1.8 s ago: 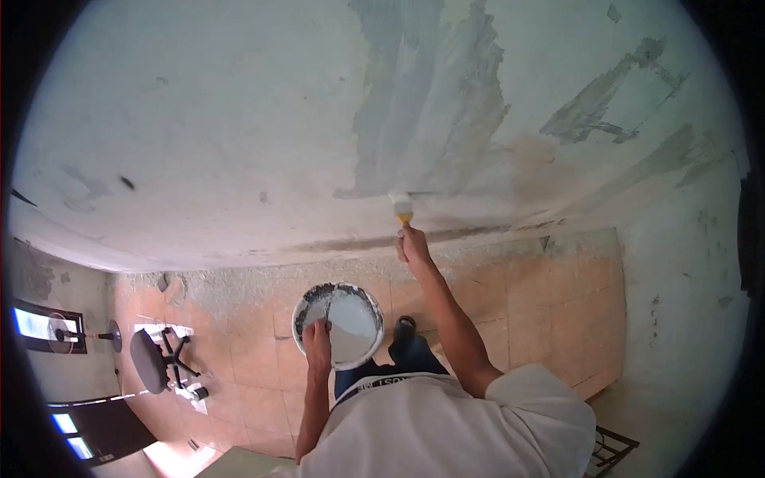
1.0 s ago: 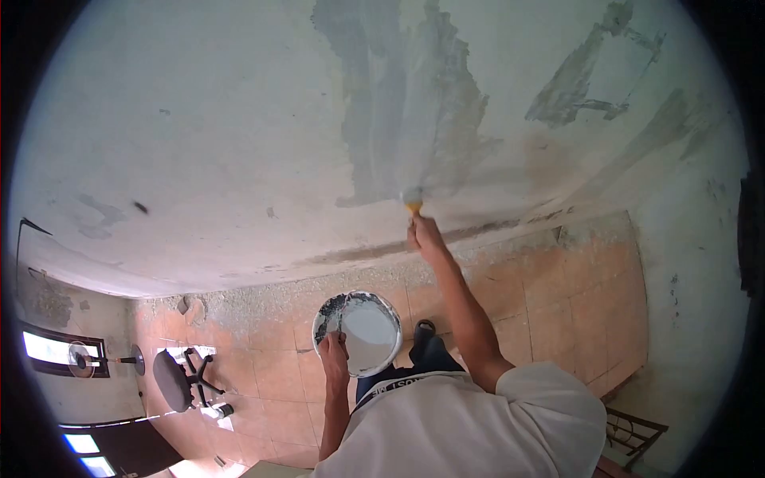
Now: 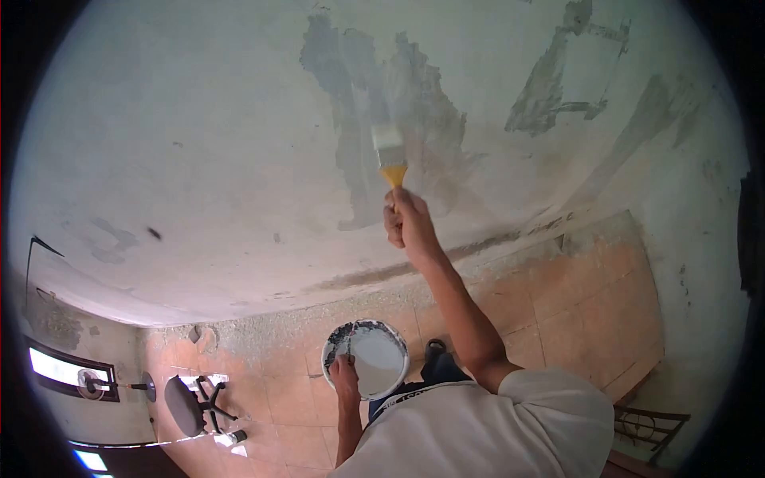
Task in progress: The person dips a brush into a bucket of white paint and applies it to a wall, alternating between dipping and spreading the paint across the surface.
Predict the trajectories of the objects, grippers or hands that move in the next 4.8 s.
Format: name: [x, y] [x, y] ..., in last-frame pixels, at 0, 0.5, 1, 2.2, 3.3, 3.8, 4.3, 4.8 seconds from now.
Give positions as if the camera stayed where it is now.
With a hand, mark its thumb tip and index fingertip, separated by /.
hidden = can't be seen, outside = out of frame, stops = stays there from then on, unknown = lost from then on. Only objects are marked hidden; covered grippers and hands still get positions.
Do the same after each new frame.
yellow-handled paintbrush: [393, 170] [418, 244] [464, 58] [498, 212] [436, 256] [452, 227] [577, 102] [454, 258]
white paint bucket: [365, 360] [363, 363] [349, 371] [369, 366] [365, 360] [363, 366] [373, 366] [367, 351]
left hand: [340, 353]/[353, 361] [343, 356]/[356, 366] [339, 359]/[350, 369] [356, 350]/[367, 359] [354, 346]/[364, 356] [350, 357]/[360, 367] [351, 354]/[360, 365] [344, 350]/[350, 361]
right hand: [398, 186]/[394, 207] [418, 241]/[416, 254] [485, 93]/[466, 118] [505, 216]/[505, 228] [441, 258]/[445, 262] [460, 227]/[461, 241] [580, 115]/[565, 139] [456, 261]/[449, 272]

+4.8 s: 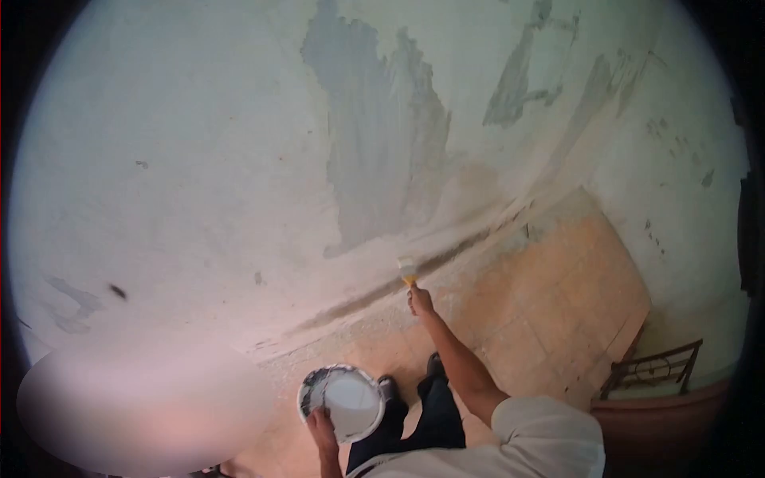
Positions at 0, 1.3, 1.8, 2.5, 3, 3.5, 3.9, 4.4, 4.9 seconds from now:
yellow-handled paintbrush: [409, 278] [353, 375] [356, 388] [375, 386] [375, 386] [376, 385] [382, 382] [392, 375] [419, 356]
white paint bucket: [342, 403] [357, 415] [349, 423] [322, 407] [321, 405] [322, 404] [326, 402] [338, 396] [370, 371]
left hand: [317, 407]/[327, 417] [330, 390]/[344, 401] [325, 400]/[340, 410] [300, 386]/[314, 395] [304, 384]/[316, 393] [312, 384]/[323, 392] [314, 381]/[325, 389] [324, 373]/[335, 384] [350, 351]/[359, 363]
right hand: [412, 281]/[408, 295] [351, 380]/[357, 375] [353, 387]/[358, 383] [385, 384]/[381, 377] [384, 385]/[379, 378] [384, 383]/[382, 375] [390, 380]/[386, 373] [403, 370]/[401, 367] [441, 363]/[433, 357]

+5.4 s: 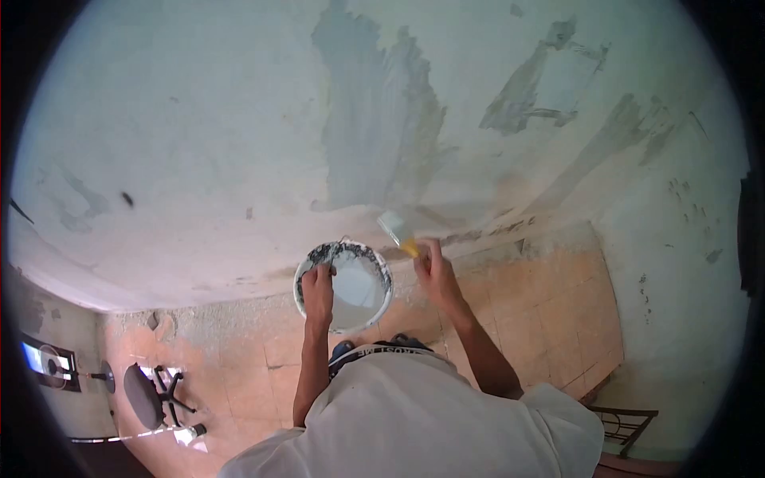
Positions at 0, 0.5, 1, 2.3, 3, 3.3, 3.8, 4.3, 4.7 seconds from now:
yellow-handled paintbrush: [405, 243] [439, 67] [460, 106] [411, 178] [405, 187] [404, 179] [394, 213] [402, 90] [389, 180]
white paint bucket: [343, 287] [344, 286] [353, 283] [342, 275] [341, 274] [345, 271] [346, 270] [340, 274] [334, 279]
right hand: [416, 261]/[420, 243] [444, 96]/[447, 75] [462, 133]/[467, 115] [413, 193]/[414, 179] [405, 201]/[409, 190] [404, 192]/[408, 181] [390, 222]/[395, 208] [403, 115]/[406, 96] [390, 181]/[393, 168]

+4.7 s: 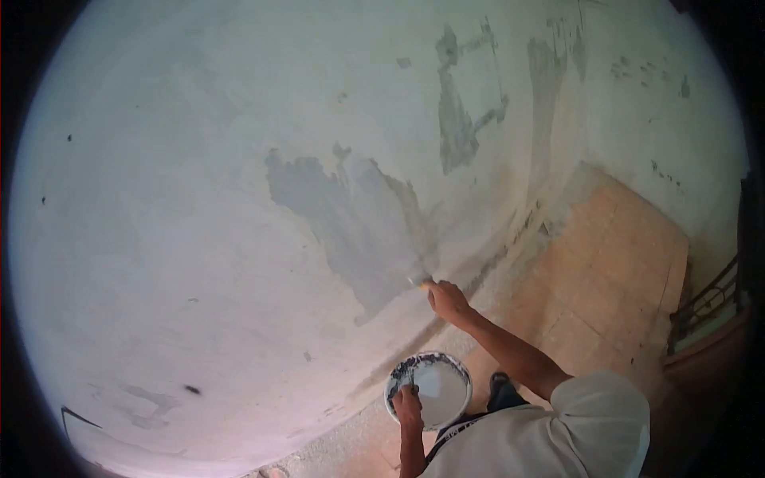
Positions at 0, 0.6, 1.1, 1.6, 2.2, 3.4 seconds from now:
yellow-handled paintbrush: [424, 283] [394, 196] [402, 191] [437, 254] [407, 211] [432, 303]
white paint bucket: [428, 391] [428, 401] [421, 405] [420, 405] [422, 386] [428, 378]
right hand: [426, 284]/[421, 271] [413, 212]/[402, 197] [418, 196]/[409, 182] [445, 263]/[440, 253] [417, 231]/[409, 216] [436, 311]/[431, 301]

